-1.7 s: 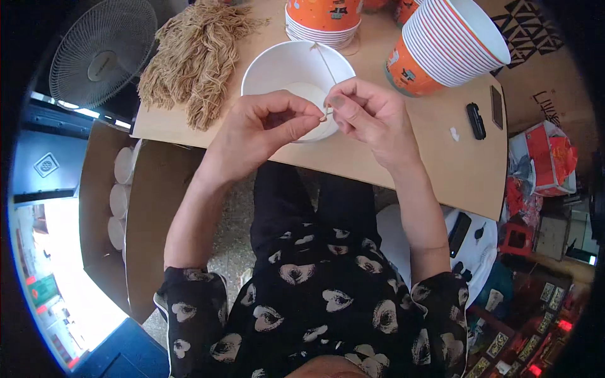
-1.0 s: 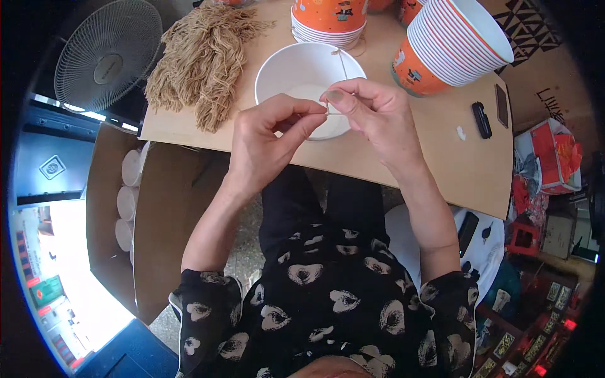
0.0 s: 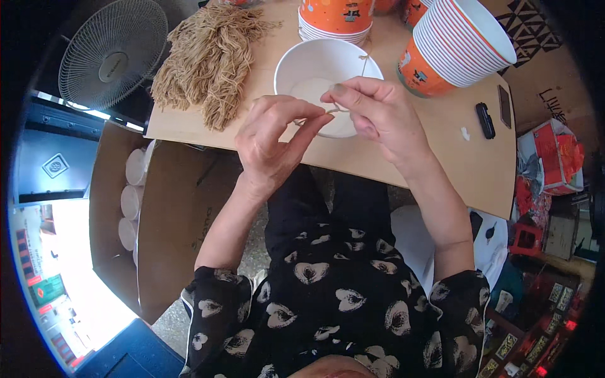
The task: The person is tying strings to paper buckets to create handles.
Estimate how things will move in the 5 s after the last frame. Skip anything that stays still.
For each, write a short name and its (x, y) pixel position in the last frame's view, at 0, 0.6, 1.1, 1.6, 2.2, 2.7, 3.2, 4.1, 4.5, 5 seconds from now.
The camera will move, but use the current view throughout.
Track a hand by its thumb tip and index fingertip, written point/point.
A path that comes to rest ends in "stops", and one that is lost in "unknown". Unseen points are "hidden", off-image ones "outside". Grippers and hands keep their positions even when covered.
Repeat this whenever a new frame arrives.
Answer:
orange paper bucket with white inside: (329, 86) (323, 84) (321, 87) (326, 93) (333, 97) (336, 96) (336, 96) (345, 98) stops
left hand: (323, 119)/(313, 108) (323, 114)/(321, 105) (323, 128)/(324, 122) (322, 119)/(323, 117) (325, 118)/(326, 112) (322, 118)/(320, 109) (320, 116)/(320, 105) (320, 108)/(324, 109) (320, 111)/(327, 111) (319, 105)/(325, 106)
right hand: (338, 92)/(326, 101) (338, 88)/(325, 96) (347, 99)/(344, 106) (346, 108)/(342, 114) (338, 98)/(331, 100) (330, 102)/(329, 105) (331, 100)/(332, 109) (337, 118)/(341, 107) stops

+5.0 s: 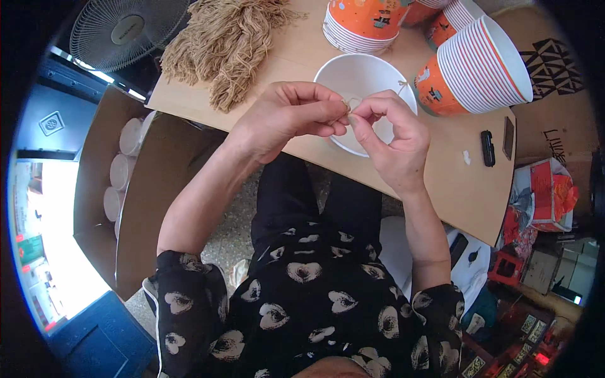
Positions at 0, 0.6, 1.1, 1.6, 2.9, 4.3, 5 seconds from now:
orange paper bucket with white inside: (365, 102) (364, 101) (366, 102) (369, 102) (369, 104) (372, 106) (380, 106)
piece of tan twine: (353, 104) (350, 104) (355, 106) (359, 108) (357, 108) (363, 114) (372, 117)
left hand: (337, 104)/(343, 107) (342, 107)/(343, 108) (346, 109)/(348, 108) (347, 108)/(350, 110) (346, 107)/(348, 112) (354, 113)/(359, 116) (360, 123)/(359, 119)
right hand: (355, 119)/(360, 113) (353, 120)/(357, 112) (359, 113)/(359, 111) (361, 114)/(360, 111) (363, 114)/(358, 104) (367, 119)/(366, 115) (372, 119)/(375, 118)

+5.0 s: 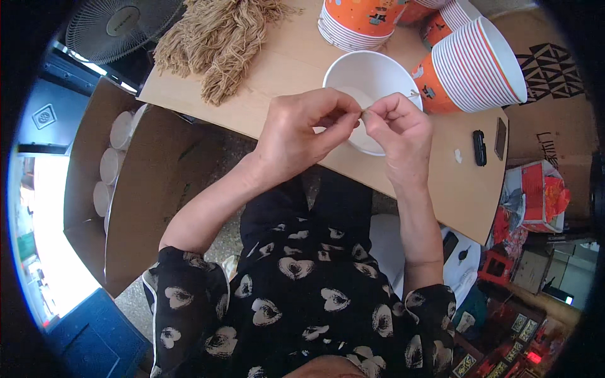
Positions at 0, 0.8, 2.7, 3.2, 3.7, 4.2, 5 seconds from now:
left hand: (352, 117)/(351, 113) (351, 124)/(355, 114) (346, 124)/(349, 115) (347, 121)/(349, 115) (351, 119)/(352, 114) (350, 119)/(351, 117) (348, 123)/(351, 100)

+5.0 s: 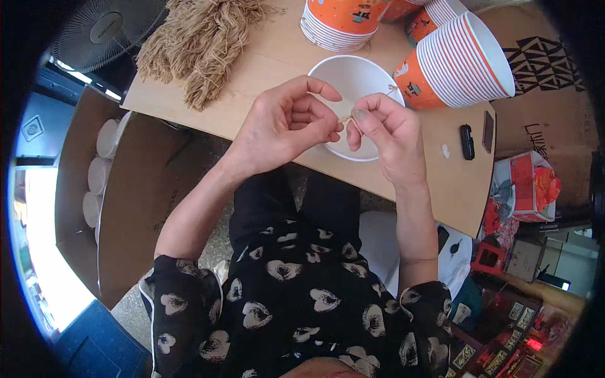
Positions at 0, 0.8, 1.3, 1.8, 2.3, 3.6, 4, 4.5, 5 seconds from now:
orange paper bucket with white inside: (355, 107) (359, 107) (363, 107) (363, 114) (371, 130) (383, 100) (384, 108) (385, 111) (353, 70)
piece of tan twine: (349, 119) (355, 120) (348, 120) (366, 126) (378, 119) (428, 106) (430, 100) (446, 126) (426, 59)
left hand: (333, 124)/(335, 100) (331, 126)/(333, 102) (338, 117)/(338, 92) (335, 123)/(344, 99) (360, 128)/(362, 124) (348, 141)/(345, 123) (351, 138)/(350, 132) (343, 150)/(343, 139) outside/(317, 0)
right hand: (360, 112)/(354, 117) (368, 111)/(361, 118) (361, 117)/(355, 122) (379, 125)/(375, 133) (391, 125)/(380, 124) (477, 99)/(466, 95) (473, 94)/(463, 90) (482, 122)/(481, 111) (420, 118)/(439, 88)

